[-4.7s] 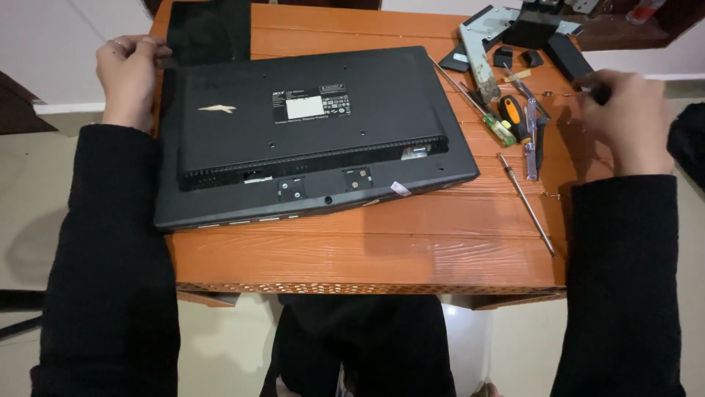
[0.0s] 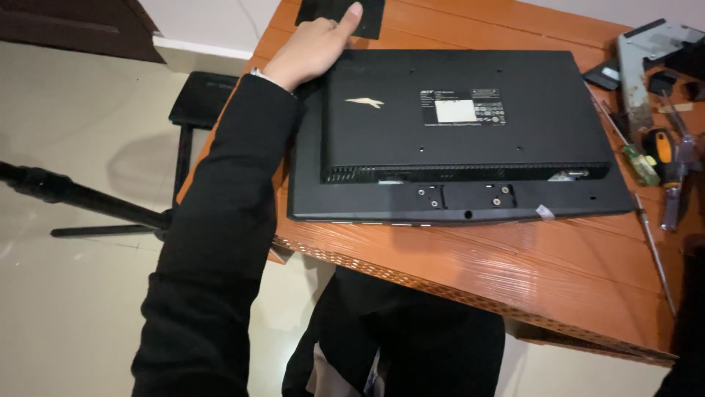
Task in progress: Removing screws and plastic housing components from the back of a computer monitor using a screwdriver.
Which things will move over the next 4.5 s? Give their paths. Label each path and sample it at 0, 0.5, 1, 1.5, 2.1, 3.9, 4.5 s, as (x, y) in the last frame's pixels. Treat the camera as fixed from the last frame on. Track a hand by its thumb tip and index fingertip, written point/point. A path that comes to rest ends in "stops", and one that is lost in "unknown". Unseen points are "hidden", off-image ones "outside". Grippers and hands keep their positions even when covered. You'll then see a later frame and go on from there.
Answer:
black-handled screwdriver: hidden outside outside outside outside (590, 65) (500, 170)
left hand: (357, 12)/(334, 54) (354, 6)/(350, 54) (355, 5)/(350, 50) (353, 6)/(351, 51) (354, 6)/(349, 54) (389, 6)/(394, 5) (458, 119)/(453, 115)

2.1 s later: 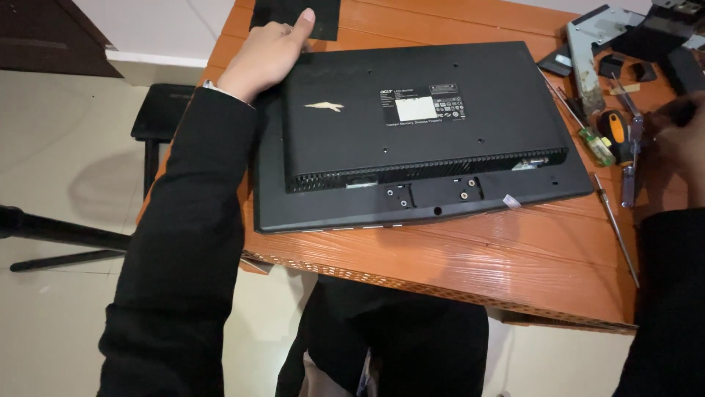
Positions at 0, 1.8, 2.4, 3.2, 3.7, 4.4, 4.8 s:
black-handled screwdriver: (683, 114) (541, 60) (465, 169) (456, 225) stops
left hand: (310, 11)/(311, 59) (342, 10)/(347, 9) (419, 122)/(414, 118) (405, 99)/(408, 120) stops
right hand: (657, 117)/(665, 105) (476, 36)/(463, 34) (430, 182)/(425, 175) (472, 220)/(417, 217) (475, 224)/(417, 213) (474, 219)/(415, 214) (461, 220)/(418, 208)

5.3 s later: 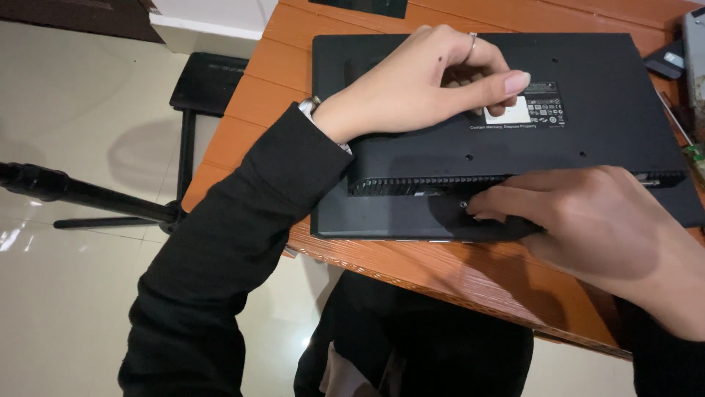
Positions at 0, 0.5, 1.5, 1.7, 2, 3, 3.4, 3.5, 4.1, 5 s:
black-handled screwdriver: (522, 226) (518, 224) (529, 231) (527, 231) (527, 225) (523, 226) (520, 227) (517, 228) (517, 229) (620, 198)
left hand: (521, 89)/(506, 113) (521, 89)/(504, 114) (518, 91)/(506, 112) (520, 91)/(506, 113) (519, 91)/(506, 113) (518, 91)/(507, 112) (517, 91)/(504, 112) (518, 92)/(505, 110) (522, 93)/(510, 111) (510, 105)/(509, 111)
right hand: (545, 223)/(481, 210) (540, 227)/(480, 212) (513, 231)/(491, 226) (503, 228)/(494, 221) (506, 224)/(490, 214) (527, 228)/(493, 219) (548, 227)/(491, 214) (548, 227)/(490, 214) (549, 231)/(491, 215) (593, 217)/(601, 192)

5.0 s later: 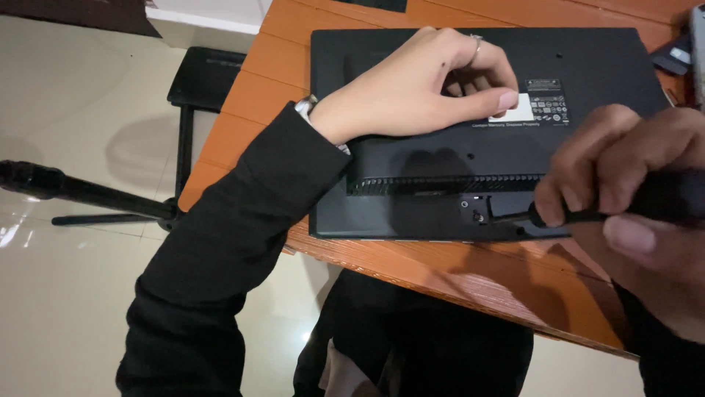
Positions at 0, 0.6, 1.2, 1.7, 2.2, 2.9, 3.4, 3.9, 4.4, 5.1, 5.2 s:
black-handled screwdriver: (628, 201) (568, 208) (660, 173) outside (676, 170) (622, 171) (614, 178) (588, 181) (574, 183) (566, 186) (564, 187)
left hand: (516, 103)/(514, 109) (514, 105)/(512, 109) (490, 188)/(478, 170) (450, 220)/(470, 231) (469, 216)/(475, 225) (478, 220)/(476, 227) (492, 222)/(496, 195) (490, 215)/(492, 192) (492, 225)/(481, 207) (519, 222)/(514, 196) (519, 221)/(517, 195)
right hand: (599, 220)/(609, 194) (542, 225)/(534, 203) outside/(693, 160) outside outside/(703, 148) (649, 162)/(641, 148) (647, 173)/(633, 157) (633, 184)/(619, 169) (587, 188)/(588, 179) (639, 210)/(565, 129) (637, 197)/(585, 127)

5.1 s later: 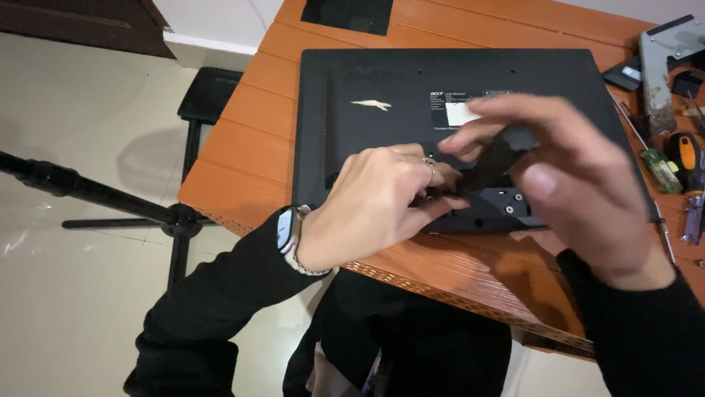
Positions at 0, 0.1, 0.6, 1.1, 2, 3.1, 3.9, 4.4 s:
left hand: (462, 204)/(460, 183) (462, 203)/(463, 183) (464, 211)/(457, 194) (458, 201)/(457, 192) (456, 203)/(455, 188) (450, 201)/(456, 192) (456, 203)/(456, 191) (444, 200)/(457, 191)
right hand: (524, 175)/(477, 117) (527, 167)/(491, 115) (479, 188)/(490, 154) (516, 165)/(488, 116) (490, 169)/(501, 113) (530, 154)/(485, 101) (484, 173)/(508, 112) (492, 169)/(518, 120)

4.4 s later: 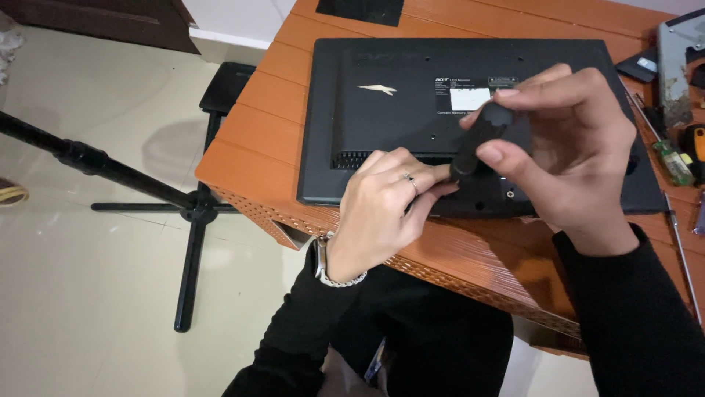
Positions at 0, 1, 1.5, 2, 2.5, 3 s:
left hand: (442, 183)/(455, 174) (453, 188)/(454, 172) (453, 184)/(455, 173) (456, 187)/(454, 173) (446, 184)/(449, 176) (450, 185)/(451, 177)
right hand: (485, 148)/(510, 99) (469, 162)/(505, 107) (497, 136)/(509, 99) (460, 167)/(491, 107) (458, 161)/(473, 110) (452, 172)/(492, 104)

